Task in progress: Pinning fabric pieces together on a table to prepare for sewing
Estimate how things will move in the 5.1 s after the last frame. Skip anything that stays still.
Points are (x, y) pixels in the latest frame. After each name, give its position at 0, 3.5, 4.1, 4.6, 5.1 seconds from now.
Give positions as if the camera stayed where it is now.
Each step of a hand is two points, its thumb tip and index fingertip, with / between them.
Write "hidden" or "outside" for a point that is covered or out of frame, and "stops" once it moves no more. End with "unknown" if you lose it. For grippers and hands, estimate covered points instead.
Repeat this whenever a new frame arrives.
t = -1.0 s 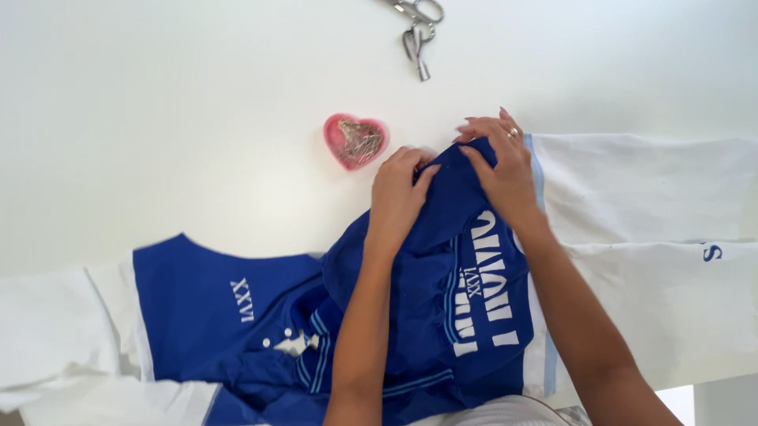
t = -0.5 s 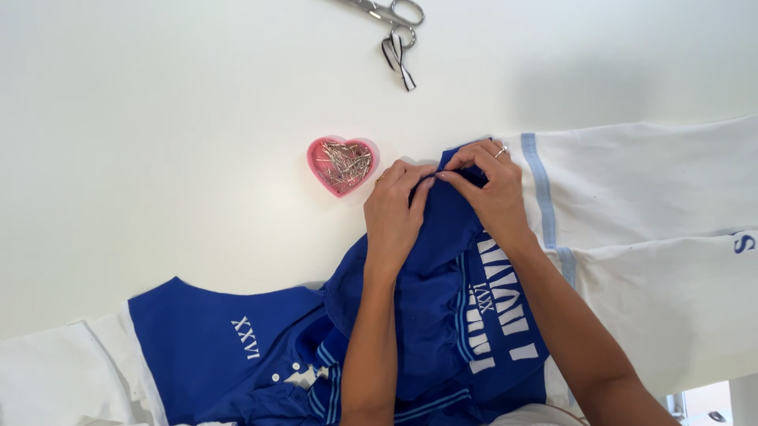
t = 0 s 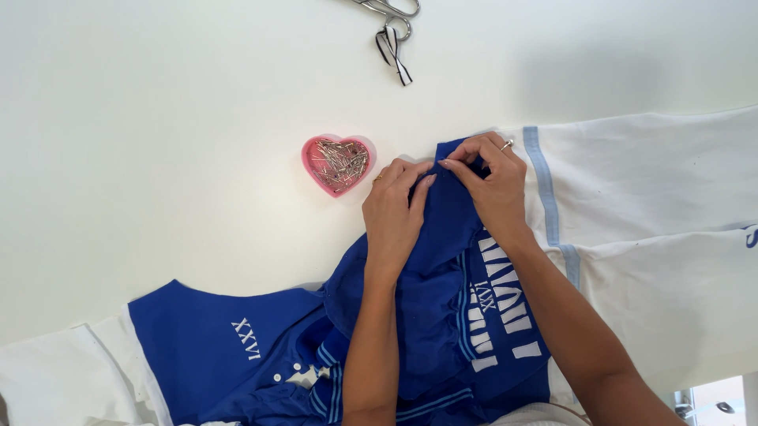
blue and white polo shirt with pinned sleeves: (405, 337) (417, 380) (380, 405) (367, 374) (363, 386)
left hand: (432, 175)/(433, 165) (554, 406)/(572, 395) outside (307, 409)/(308, 400) outside/(299, 422)
right hand: (441, 158)/(453, 161) outside outside (437, 363)/(444, 377) (456, 368)/(453, 380)

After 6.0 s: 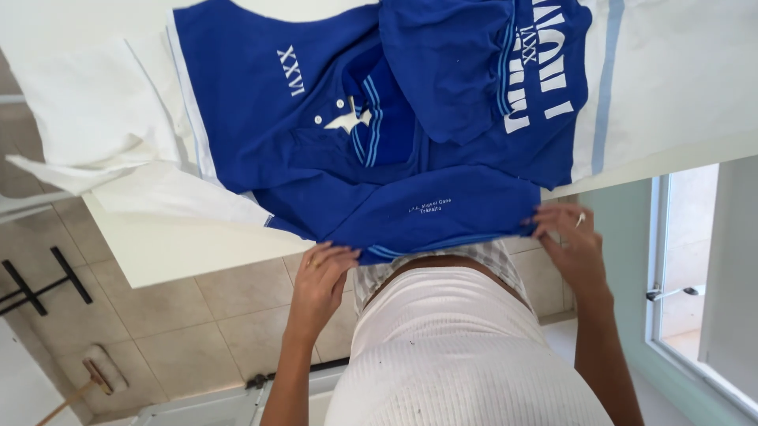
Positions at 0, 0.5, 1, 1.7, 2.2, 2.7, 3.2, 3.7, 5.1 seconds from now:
blue and white polo shirt with pinned sleeves: (397, 118) (396, 148) (407, 135) (402, 132) (397, 125) (400, 135) stops
left hand: (349, 261)/(358, 261) (358, 273)/(362, 269) (324, 238)/(310, 233) (322, 235)/(320, 231) (310, 236)/(311, 232) (307, 252)/(307, 235) (294, 243)/(269, 242) (303, 268)/(302, 269) (315, 248)/(309, 244)
right hand: (531, 226)/(535, 231) (518, 231)/(518, 230) (553, 211)/(561, 195) (564, 176)/(557, 184) (559, 176)/(552, 195) (564, 175)/(552, 190) (563, 176)/(550, 187) (563, 173)/(550, 185) (481, 220)/(479, 210)

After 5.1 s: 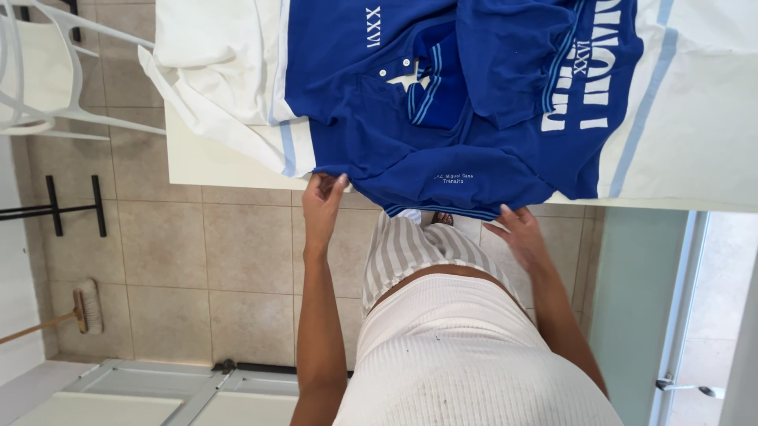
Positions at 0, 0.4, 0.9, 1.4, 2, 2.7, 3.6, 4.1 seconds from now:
blue and white polo shirt with pinned sleeves: (448, 95) (445, 93) (451, 55) (448, 58) (447, 67) (445, 79) stops
left hand: (346, 174)/(340, 172) (385, 200)/(376, 196) (311, 132)/(306, 120) (353, 124)/(340, 120) (361, 144)/(347, 141) (353, 173)/(358, 178) stops
right hand: (501, 207)/(501, 200) (526, 209)/(522, 224) (557, 97)/(570, 81) (532, 162)/(521, 159) (481, 166)/(480, 170) (479, 170)/(478, 177) stops

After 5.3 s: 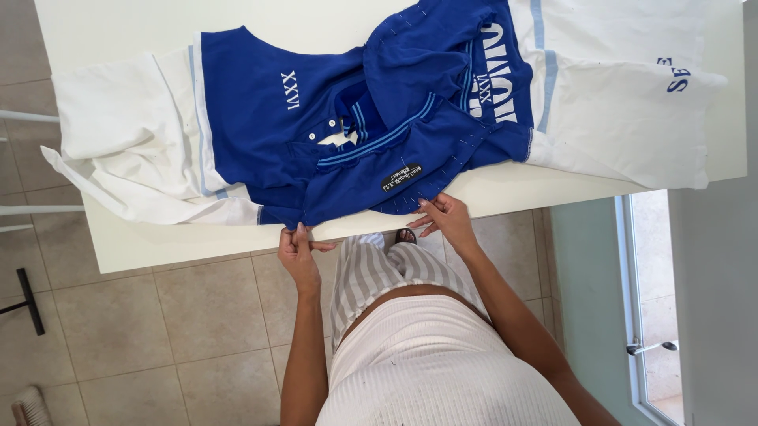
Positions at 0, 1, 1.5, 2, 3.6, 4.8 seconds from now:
left hand: (299, 227)/(304, 228) (297, 226)/(303, 230) (299, 226)/(303, 237) (296, 224)/(300, 238) (296, 224)/(303, 232) (276, 216)/(283, 220)
right hand: (418, 203)/(420, 208) (419, 200)/(418, 208) outside/(626, 208) (746, 339)/(632, 296) unknown

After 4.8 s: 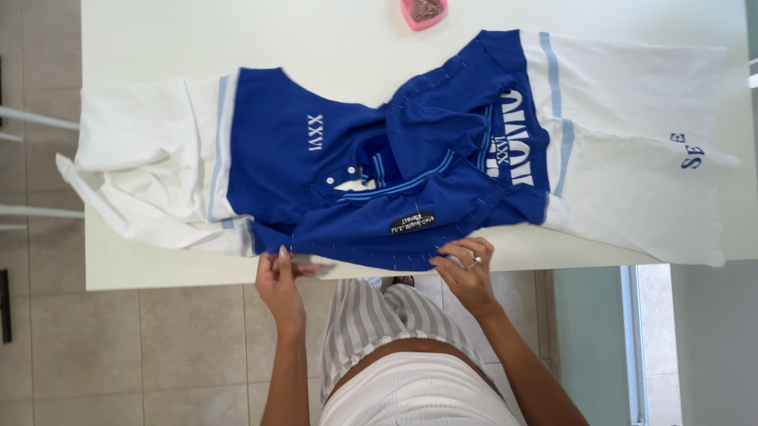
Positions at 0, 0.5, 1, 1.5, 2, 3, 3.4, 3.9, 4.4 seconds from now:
blue and white polo shirt with pinned sleeves: (393, 172) (396, 176) (396, 167) (393, 171) (401, 174) (402, 157) (399, 164) stops
left hand: (282, 253)/(289, 257) (293, 248)/(299, 250) (300, 223)/(299, 210) (404, 100)/(391, 93) (464, 65)/(454, 57) (466, 59)/(457, 66) (459, 67)/(457, 69) (445, 75)/(442, 77) (445, 72)/(438, 78)
right hand: (430, 263)/(432, 263) (429, 266)/(429, 261) (520, 371)/(492, 348) (553, 82)/(557, 63) (483, 64)/(494, 46) (472, 57)/(479, 63) (462, 66)/(466, 68) (451, 80)/(454, 82) (504, 75)/(506, 77)

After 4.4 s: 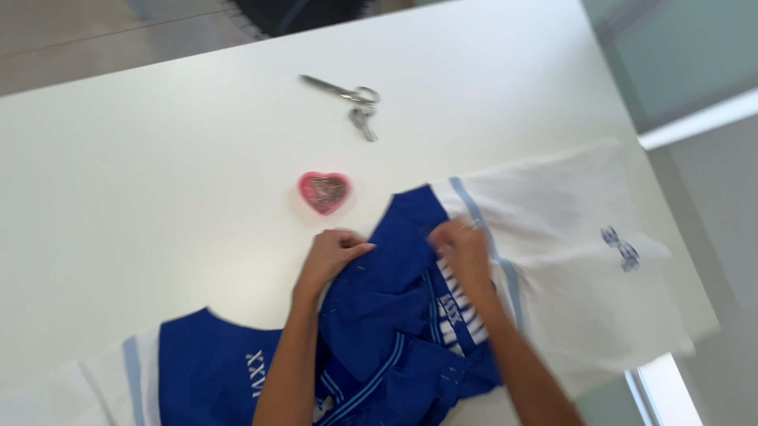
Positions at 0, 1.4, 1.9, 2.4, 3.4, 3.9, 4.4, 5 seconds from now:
blue and white polo shirt with pinned sleeves: (352, 361) (346, 369) (350, 373) (348, 368) (346, 375) (345, 378) stops
left hand: (372, 249)/(367, 249) (347, 282)/(339, 279) (341, 277)/(337, 281) (342, 274)/(341, 277) (331, 302)/(325, 305) (329, 300)/(326, 302) (328, 301)/(323, 309) (325, 300)/(322, 309)
right hand: (432, 235)/(435, 237) (354, 284)/(358, 281) (375, 281)/(378, 282) (351, 289)/(355, 287) (351, 300)/(352, 293) (396, 269)/(397, 272) (493, 216)/(505, 211) (398, 225)/(405, 219)

